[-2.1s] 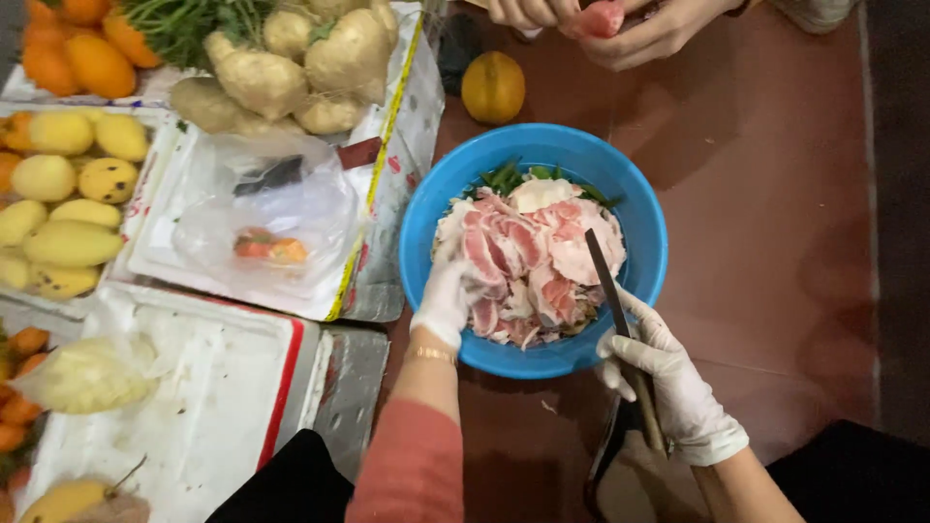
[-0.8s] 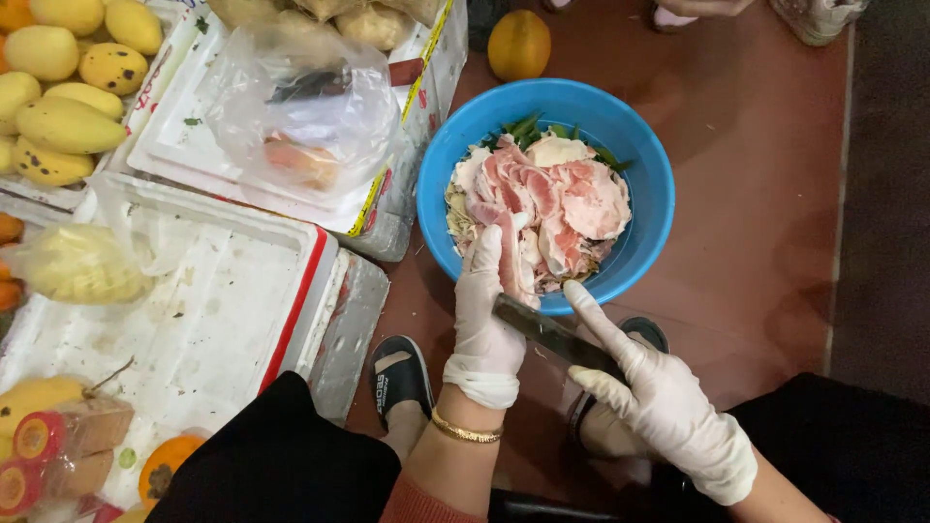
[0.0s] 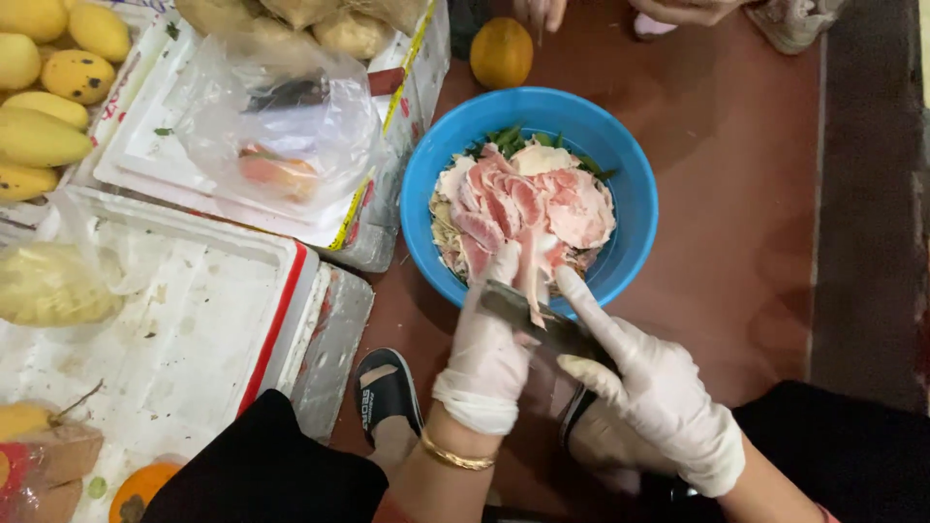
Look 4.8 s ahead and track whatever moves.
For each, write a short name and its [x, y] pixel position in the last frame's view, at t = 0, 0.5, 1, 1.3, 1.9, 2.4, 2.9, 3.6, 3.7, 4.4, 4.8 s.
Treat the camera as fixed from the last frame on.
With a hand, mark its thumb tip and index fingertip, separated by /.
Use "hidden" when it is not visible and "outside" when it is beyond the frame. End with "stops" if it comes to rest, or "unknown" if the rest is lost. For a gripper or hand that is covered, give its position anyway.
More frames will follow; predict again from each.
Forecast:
knife with dark blade and wooden handle: [575, 343] [660, 278] [584, 324] [573, 295] [576, 307] [604, 297] [617, 279] [630, 272] [631, 271] [647, 274] [629, 279]
pink pomelo segment: [529, 283] [546, 301] [546, 298] [544, 310] [543, 300] [550, 301] [549, 303] [559, 297] [573, 289] [554, 239] [562, 209]
left hand: [528, 245]/[544, 267] [543, 254]/[564, 249] [533, 261]/[548, 248] [542, 276]/[532, 294] [534, 248]/[553, 243] [551, 233]/[575, 253] [553, 258]/[570, 247] [567, 268]/[584, 263] [600, 284]/[592, 265] [553, 189]/[561, 197] [596, 166]/[597, 186]
right hand: [560, 360]/[562, 275] [658, 287]/[622, 238] [571, 352]/[574, 258] [571, 320]/[556, 242] [566, 338]/[567, 254] [605, 292]/[575, 256] [620, 270]/[590, 239] [632, 253]/[597, 228] [632, 252]/[599, 229] [652, 231]/[625, 237] [638, 249]/[609, 250]

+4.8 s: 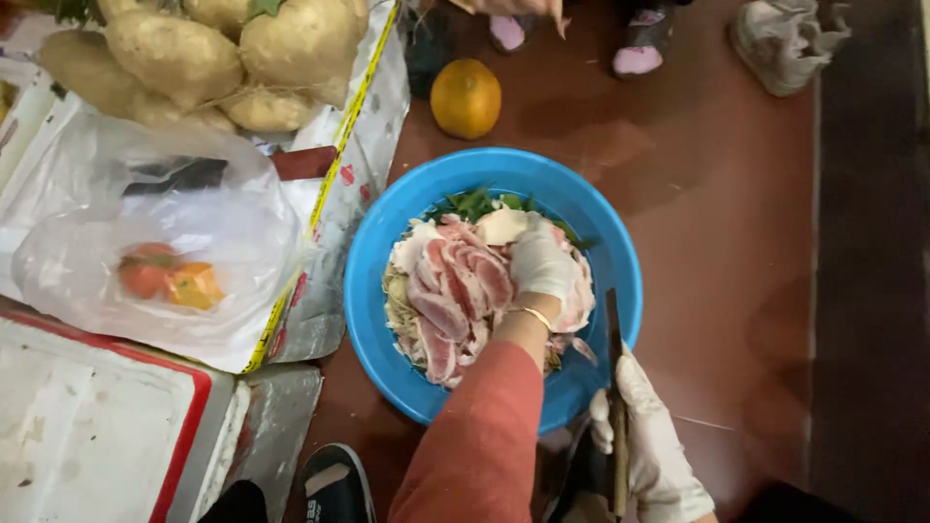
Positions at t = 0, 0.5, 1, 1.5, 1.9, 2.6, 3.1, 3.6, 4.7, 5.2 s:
knife with dark blade and wooden handle: [618, 392] [623, 388] [621, 467] [569, 508] [571, 503] [563, 493] [602, 488] [617, 480] [582, 458] [543, 497]
pink pomelo segment: [539, 312] [550, 262] [550, 262] [550, 262] [550, 262] [550, 262] [550, 262] hidden hidden hidden
pink pomelo segment: hidden [441, 258] [472, 343] [475, 429] [501, 473] [528, 514] [524, 500] [525, 486] [464, 411] [485, 402]
left hand: [579, 241]/[580, 262] [485, 288]/[504, 270] [467, 326]/[476, 289] [460, 386]/[492, 354] [502, 421]/[526, 373] [524, 435]/[547, 408] [542, 436]/[539, 439] [535, 446]/[555, 428] [393, 381]/[450, 351] [430, 391]/[457, 327]
right hand: [628, 358]/[595, 350] [630, 363]/[606, 336] [589, 484]/[582, 382] outside/[567, 421] outside/[555, 413] outside/[545, 410] [607, 465]/[562, 451] [624, 450]/[580, 461] [574, 443]/[556, 408] [531, 473]/[513, 405]

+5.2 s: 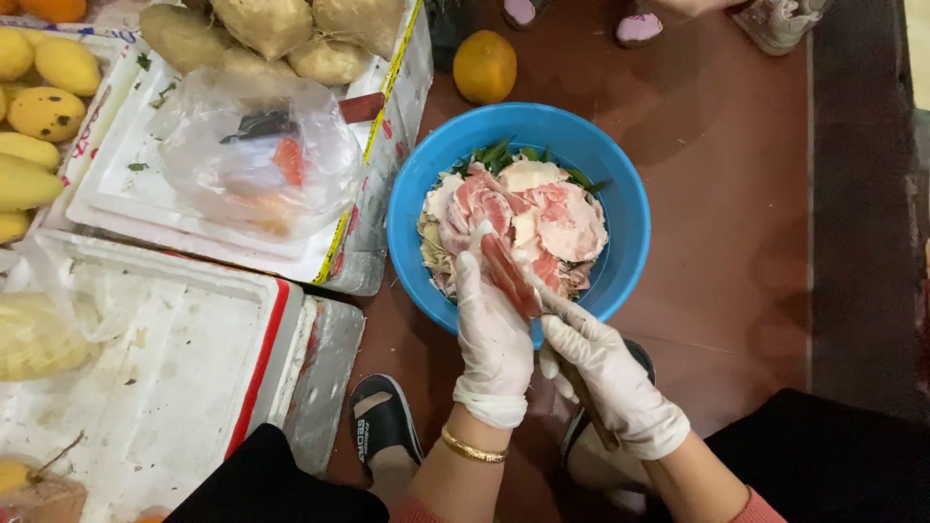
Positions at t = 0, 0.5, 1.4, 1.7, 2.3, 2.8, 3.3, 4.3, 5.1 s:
knife with dark blade and wooden handle: [559, 349] [556, 362] [562, 365] [545, 341] [552, 333] [624, 318] [659, 289] [607, 304] [582, 398]
pink pomelo segment: [509, 276] [493, 268] [494, 268] [512, 276] [531, 274] [535, 275] [581, 201] [583, 218] [583, 218]
pink pomelo segment: hidden hidden hidden hidden [485, 217] [485, 217] [485, 217] [477, 202] [487, 286]
left hand: [464, 260]/[483, 222] [465, 252]/[480, 228] [467, 244]/[492, 233] [479, 246]/[486, 238] [504, 251]/[532, 220] [516, 235]/[538, 232] [583, 190]/[574, 206] [469, 164]/[480, 180] [446, 235]/[501, 218]
right hand: [549, 323]/[532, 285] [545, 367]/[532, 298] [554, 382]/[545, 302] [536, 361]/[538, 279] [548, 364]/[549, 296] [623, 268]/[607, 330] [671, 253]/[618, 255] [607, 282]/[579, 270] [570, 425]/[574, 326]

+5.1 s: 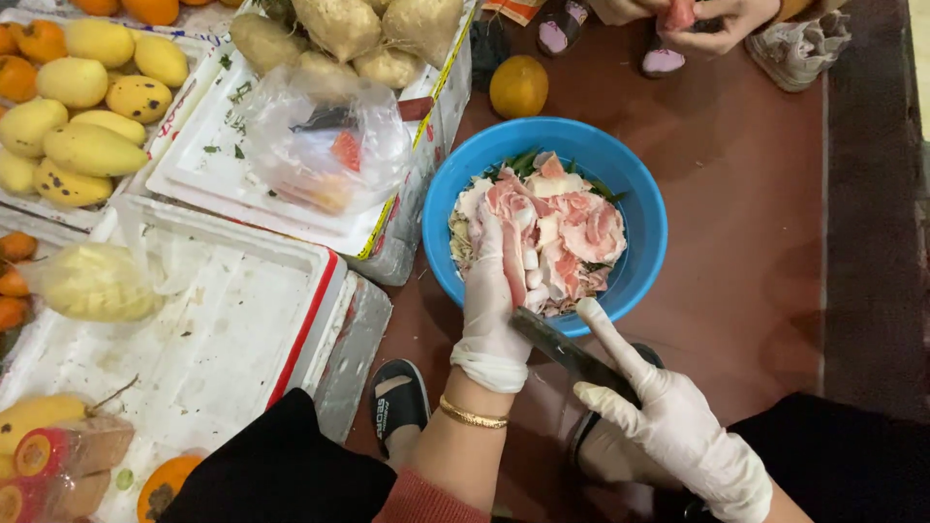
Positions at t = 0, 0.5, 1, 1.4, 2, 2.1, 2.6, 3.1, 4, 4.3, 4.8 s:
knife with dark blade and wooden handle: [593, 369] [574, 343] [586, 320] [593, 310] [655, 281] [653, 284] [655, 277] [625, 270] [559, 228] [576, 227] [579, 230]
pink pomelo segment: [513, 259] [528, 272] [556, 285] [566, 302] [577, 304] [573, 306] [596, 272] [484, 236] [518, 250] [530, 261] [550, 271]
left hand: [480, 210]/[527, 205] [495, 226]/[521, 209] [536, 229]/[570, 227] [572, 239]/[608, 233] [585, 252]/[609, 259] [589, 256]/[601, 268] [614, 273]/[612, 271] [447, 203]/[502, 219] [488, 207]/[518, 194] [481, 218]/[528, 209] [531, 234]/[541, 222]
right hand: [580, 391]/[588, 306] [558, 364]/[572, 278] [570, 346]/[587, 256] [594, 333]/[586, 267] [661, 259]/[645, 296] [665, 269]/[633, 262] [665, 252]/[642, 281] [617, 212]/[599, 237] [529, 259]/[557, 176] [544, 259]/[571, 175] [551, 259]/[574, 186]

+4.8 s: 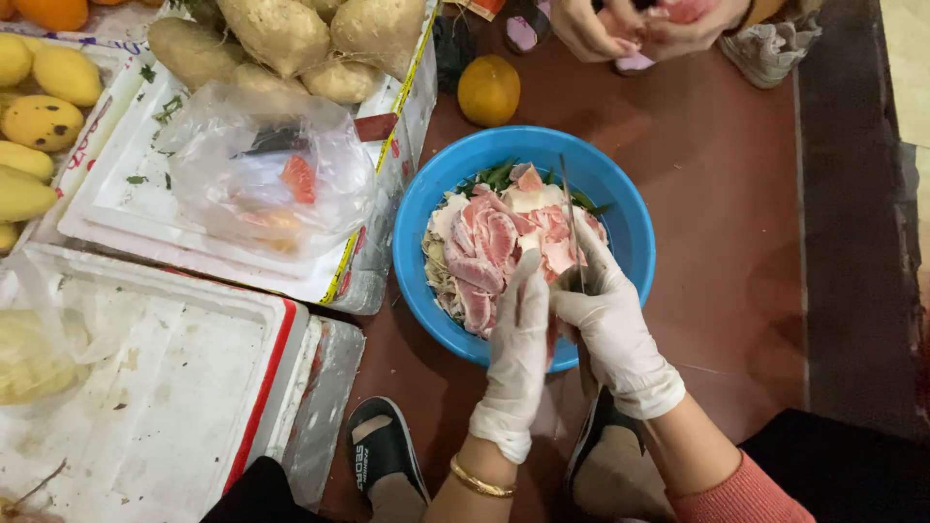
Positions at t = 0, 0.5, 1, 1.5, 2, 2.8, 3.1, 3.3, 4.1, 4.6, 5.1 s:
knife with dark blade and wooden handle: [577, 266] [569, 297] [548, 310] [583, 269] [609, 282] [608, 269] [602, 262] [606, 261] [606, 272] [609, 265] [604, 284]
pink pomelo segment: [551, 320] [512, 311] [491, 297] [523, 323] [493, 317] [543, 312] [548, 305] [549, 308] [561, 314] [559, 303] [555, 301]
left hand: [526, 277]/[534, 256] [492, 250]/[493, 241] [464, 284]/[455, 249] [510, 267]/[516, 272] [472, 261]/[503, 281] [543, 288]/[546, 266] [535, 290]/[541, 286] [535, 284]/[541, 282] [544, 289]/[545, 273] [575, 296]/[568, 260] [572, 298]/[559, 256]
right hand: [548, 299]/[569, 215] [549, 312]/[561, 234] [518, 341]/[544, 256] [571, 284]/[573, 185] [579, 316]/[598, 240] [560, 288]/[595, 190] [556, 302]/[591, 199] [558, 305]/[587, 199] [582, 292]/[596, 194] [573, 294]/[600, 193] [589, 300]/[602, 202]

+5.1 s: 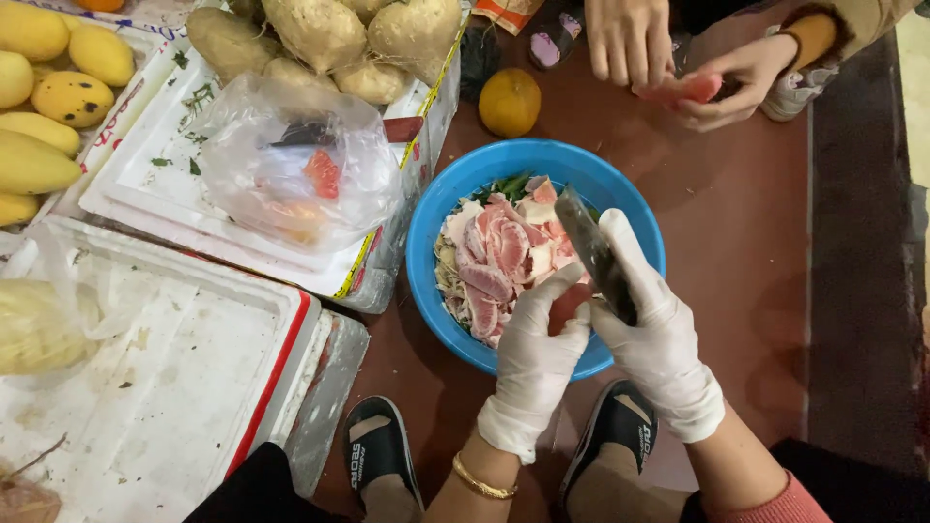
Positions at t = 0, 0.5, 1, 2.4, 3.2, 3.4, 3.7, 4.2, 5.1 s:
knife with dark blade and wooden handle: [618, 293] [611, 291] [634, 280] [642, 249] [621, 285] [603, 309] [613, 296] [599, 284] [577, 285]
pink pomelo segment: [568, 308] [570, 310] [572, 313] [551, 335] [510, 317] [515, 317] [537, 321] [512, 315] [527, 313]
left hand: [585, 306]/[575, 264] [583, 313]/[578, 283] [597, 306]/[593, 289] [556, 287]/[566, 288] [499, 265]/[521, 270] [507, 274]/[518, 274] [534, 282]/[542, 276] [499, 274]/[511, 259] [521, 281]/[517, 264]
right hand: [601, 309]/[622, 213] [603, 307]/[611, 214] [586, 315]/[611, 228] [596, 278]/[637, 182] [579, 312]/[604, 240] [569, 313]/[595, 252] [561, 293]/[600, 215] [582, 298]/[597, 216] [538, 314]/[560, 231]

